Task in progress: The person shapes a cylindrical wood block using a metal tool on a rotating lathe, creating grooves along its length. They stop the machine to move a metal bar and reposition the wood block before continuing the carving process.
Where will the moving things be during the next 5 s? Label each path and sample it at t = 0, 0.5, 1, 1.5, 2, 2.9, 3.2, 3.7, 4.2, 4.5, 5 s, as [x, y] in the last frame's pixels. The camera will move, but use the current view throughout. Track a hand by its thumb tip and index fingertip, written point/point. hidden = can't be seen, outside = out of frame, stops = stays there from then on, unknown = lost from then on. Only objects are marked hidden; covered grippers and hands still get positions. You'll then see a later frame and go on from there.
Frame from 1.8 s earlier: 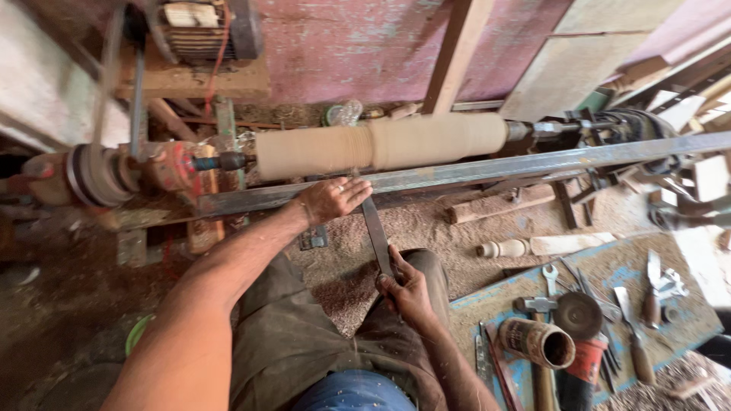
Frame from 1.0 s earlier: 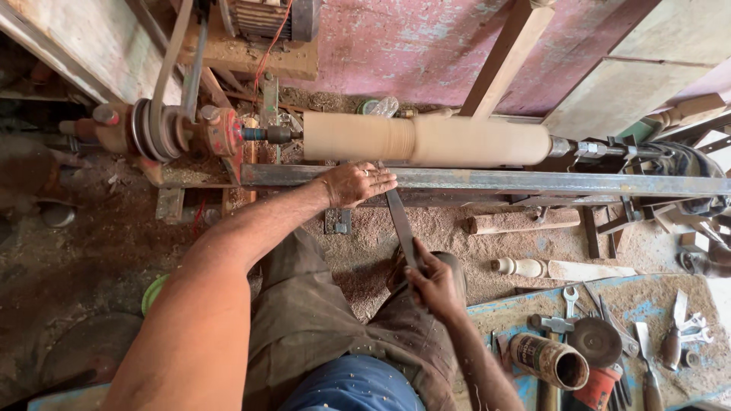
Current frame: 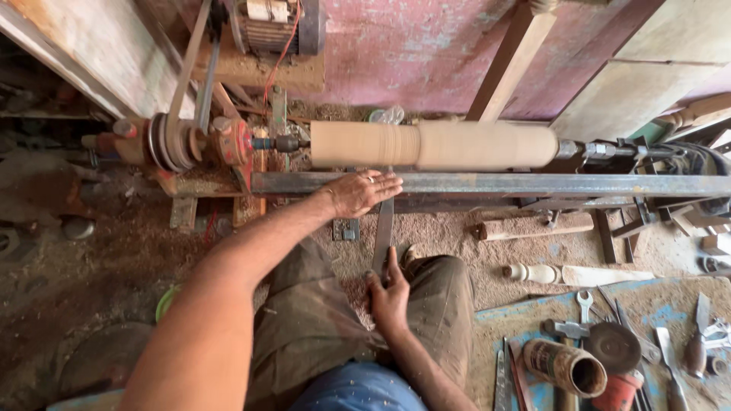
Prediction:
flat steel turning chisel: [384, 232] [413, 231] [386, 230] [436, 253] [399, 218] [389, 217] [390, 216] [388, 218] stops
left hand: [374, 194]/[399, 186] [369, 192]/[395, 185] [356, 195]/[396, 182] [420, 232]/[420, 233] [402, 205]/[398, 207] [369, 182]/[395, 179] [364, 178]/[394, 177] [371, 181]/[392, 179] [363, 182]/[391, 175] [350, 181]/[390, 178] [344, 212]/[391, 178]
right hand: [369, 275]/[394, 247] [426, 273]/[431, 238] [373, 272]/[396, 245] [466, 262]/[456, 239] [403, 263]/[403, 250] [385, 253]/[401, 224] stops

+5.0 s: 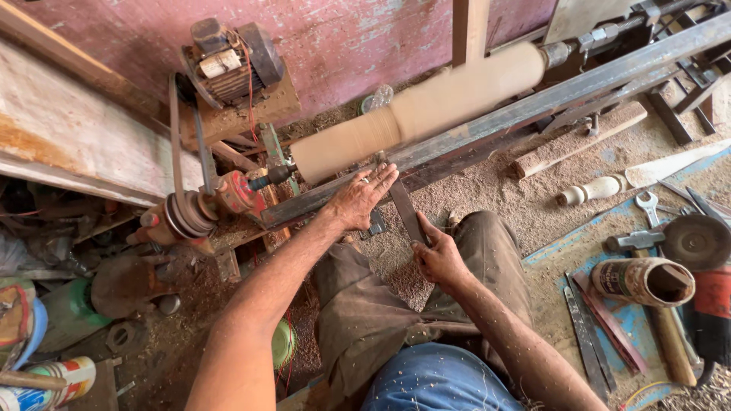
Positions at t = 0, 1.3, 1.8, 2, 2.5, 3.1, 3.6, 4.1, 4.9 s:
flat steel turning chisel: [407, 212] [404, 209] [403, 206] [404, 205] [407, 205] [405, 202] [404, 201] [387, 206] [429, 209]
left hand: [365, 220]/[393, 170] [370, 187]/[397, 168] [375, 190]/[396, 164] [375, 189]/[397, 165] [375, 190]/[396, 165] [367, 186]/[393, 161] [365, 185]/[391, 161] [355, 190]/[377, 165] [427, 201]/[426, 190]
right hand: [413, 247]/[420, 214] [411, 243]/[419, 208] [408, 241]/[416, 207] [408, 241]/[417, 208] [413, 241]/[418, 206] [414, 236]/[416, 203] [413, 233]/[417, 201] [392, 241]/[399, 208] [452, 223]/[439, 223]

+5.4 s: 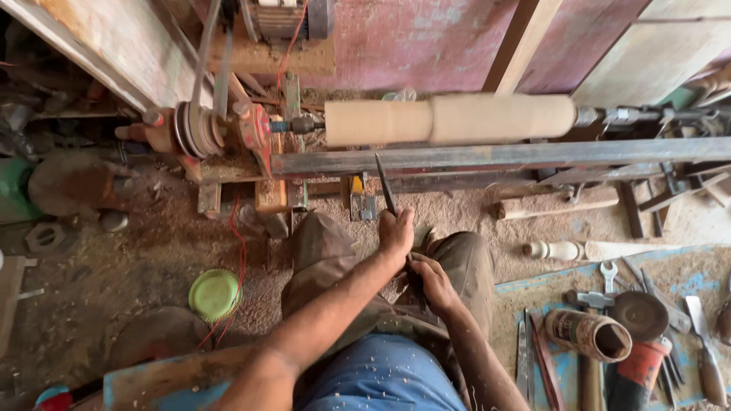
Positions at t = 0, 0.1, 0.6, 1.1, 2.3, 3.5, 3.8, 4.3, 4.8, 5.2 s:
flat steel turning chisel: [391, 205] [396, 211] [398, 232] [396, 233] [406, 227] [404, 225] [413, 221] [405, 228] [410, 225] [398, 228]
left hand: [408, 214]/[404, 218] [408, 217]/[400, 215] [398, 217]/[403, 213] [367, 205]/[406, 194] [375, 186]/[403, 186] [370, 182]/[402, 181] [375, 183]/[402, 181] [384, 185]/[402, 182] [373, 188]/[397, 186] [375, 193]/[395, 185]
right hand: [413, 264]/[402, 263] [407, 259]/[398, 258] [397, 277]/[412, 240] [392, 265]/[410, 232] [414, 264]/[422, 233] [410, 264]/[418, 231] [426, 254]/[426, 222] [410, 264]/[420, 235] [424, 258]/[421, 228] [402, 265]/[411, 234]

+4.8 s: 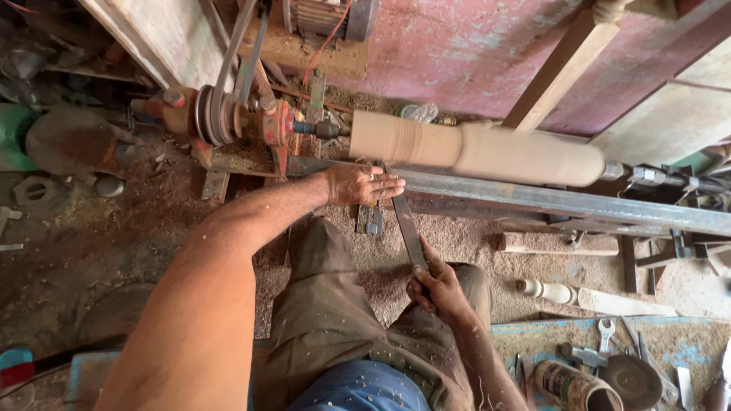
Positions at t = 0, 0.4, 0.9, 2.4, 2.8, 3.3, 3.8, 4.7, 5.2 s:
flat steel turning chisel: [408, 231] [396, 233] [390, 238] [388, 233] [403, 241] [410, 258] outside outside outside
left hand: [377, 186]/[401, 188] [377, 191]/[399, 187] [375, 192]/[397, 187] [369, 187]/[392, 184] [372, 191]/[395, 189] [359, 191]/[385, 205] [399, 339]/[404, 320] [420, 385]/[426, 373] [423, 343]/[428, 334]
right hand: [416, 269]/[419, 236] [393, 272]/[407, 241] [379, 275]/[399, 247] [378, 274]/[396, 243] [401, 277]/[412, 245] [425, 319]/[436, 279] outside outside outside

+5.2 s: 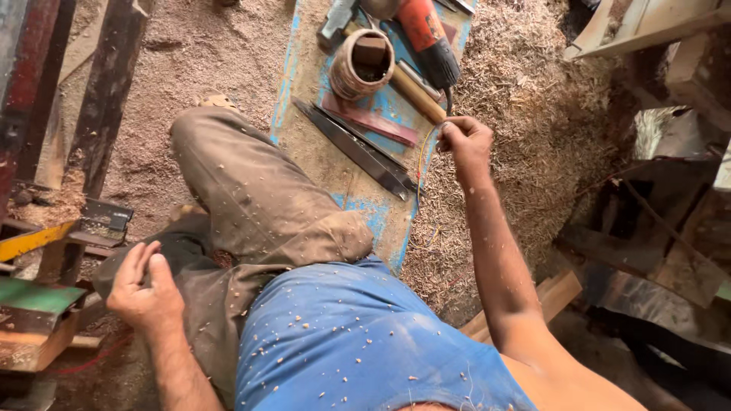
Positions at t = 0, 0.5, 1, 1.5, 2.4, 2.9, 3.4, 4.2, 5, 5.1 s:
left hand: [154, 255]/[144, 240] [187, 311]/[174, 293] [127, 300]/[136, 265] [114, 60]/[108, 40] outside outside outside outside outside outside
right hand: [446, 122]/[442, 121] [137, 206]/[148, 213] [166, 33]/[201, 61] outside outside outside outside outside outside outside

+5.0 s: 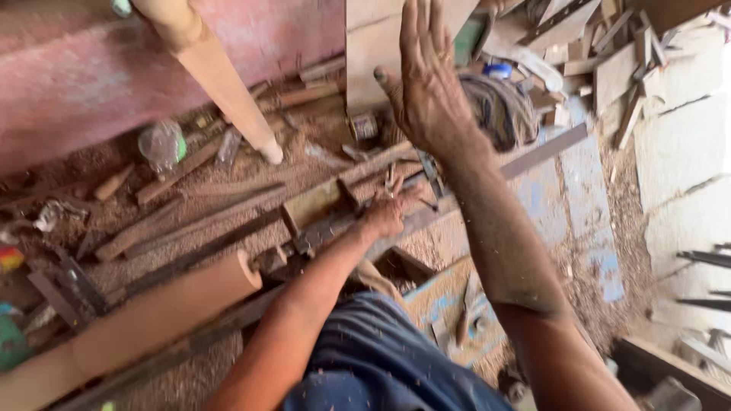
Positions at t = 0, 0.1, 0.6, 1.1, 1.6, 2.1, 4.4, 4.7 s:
hammer with wooden handle: hidden hidden hidden hidden hidden hidden [408, 364] [414, 343]
metal tailstock screw with crank handle: [394, 200] [386, 169] [383, 163] [386, 185] [387, 188] [389, 197] hidden hidden
left hand: [419, 205]/[425, 171] [414, 196]/[423, 163] [370, 200]/[361, 177] [324, 225]/[322, 226] [333, 229]/[330, 229] [337, 233]/[335, 236] unknown
right hand: [389, 78]/[423, 20] [390, 125]/[421, 76] [395, 144]/[414, 116] [425, 198]/[429, 194] [428, 199]/[442, 207] [426, 205]/[449, 215] [445, 383]/[445, 381] [429, 364]/[431, 362]

